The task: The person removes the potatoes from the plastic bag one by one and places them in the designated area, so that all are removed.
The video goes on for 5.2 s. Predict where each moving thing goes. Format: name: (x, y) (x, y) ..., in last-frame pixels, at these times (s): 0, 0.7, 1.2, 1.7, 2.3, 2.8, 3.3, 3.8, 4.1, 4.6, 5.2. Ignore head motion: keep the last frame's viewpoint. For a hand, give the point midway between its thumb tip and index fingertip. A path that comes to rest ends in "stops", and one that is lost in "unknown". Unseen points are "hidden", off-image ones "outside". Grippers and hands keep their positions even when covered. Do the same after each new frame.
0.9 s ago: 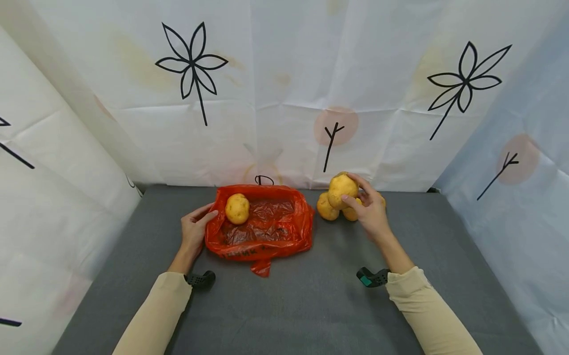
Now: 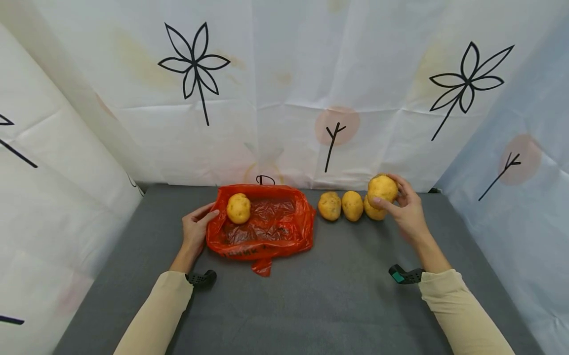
round yellow potato: (383, 189) (410, 197) (402, 206) stops
right hand: (382, 186) (410, 190) (402, 200) (399, 201) (399, 199) (406, 198) (404, 195) (383, 193) (367, 194) (338, 191) (296, 190)

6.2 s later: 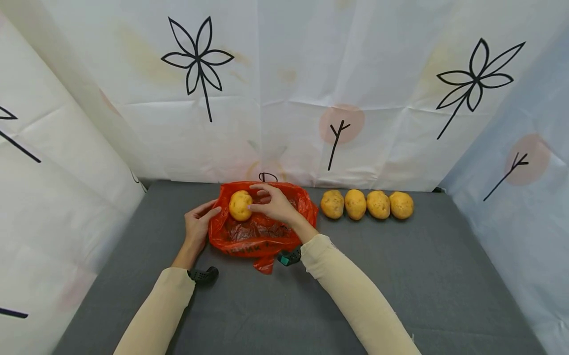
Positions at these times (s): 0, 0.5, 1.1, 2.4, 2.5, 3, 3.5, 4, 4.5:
lumpy yellow potato: (241, 205) (241, 206) (240, 206) (260, 203) (266, 203) (291, 203) (320, 200) (350, 199) (383, 200)
right hand: (247, 197) (234, 200) (232, 203) (254, 202) (260, 203) (288, 204) (317, 200) (349, 197) (385, 195)

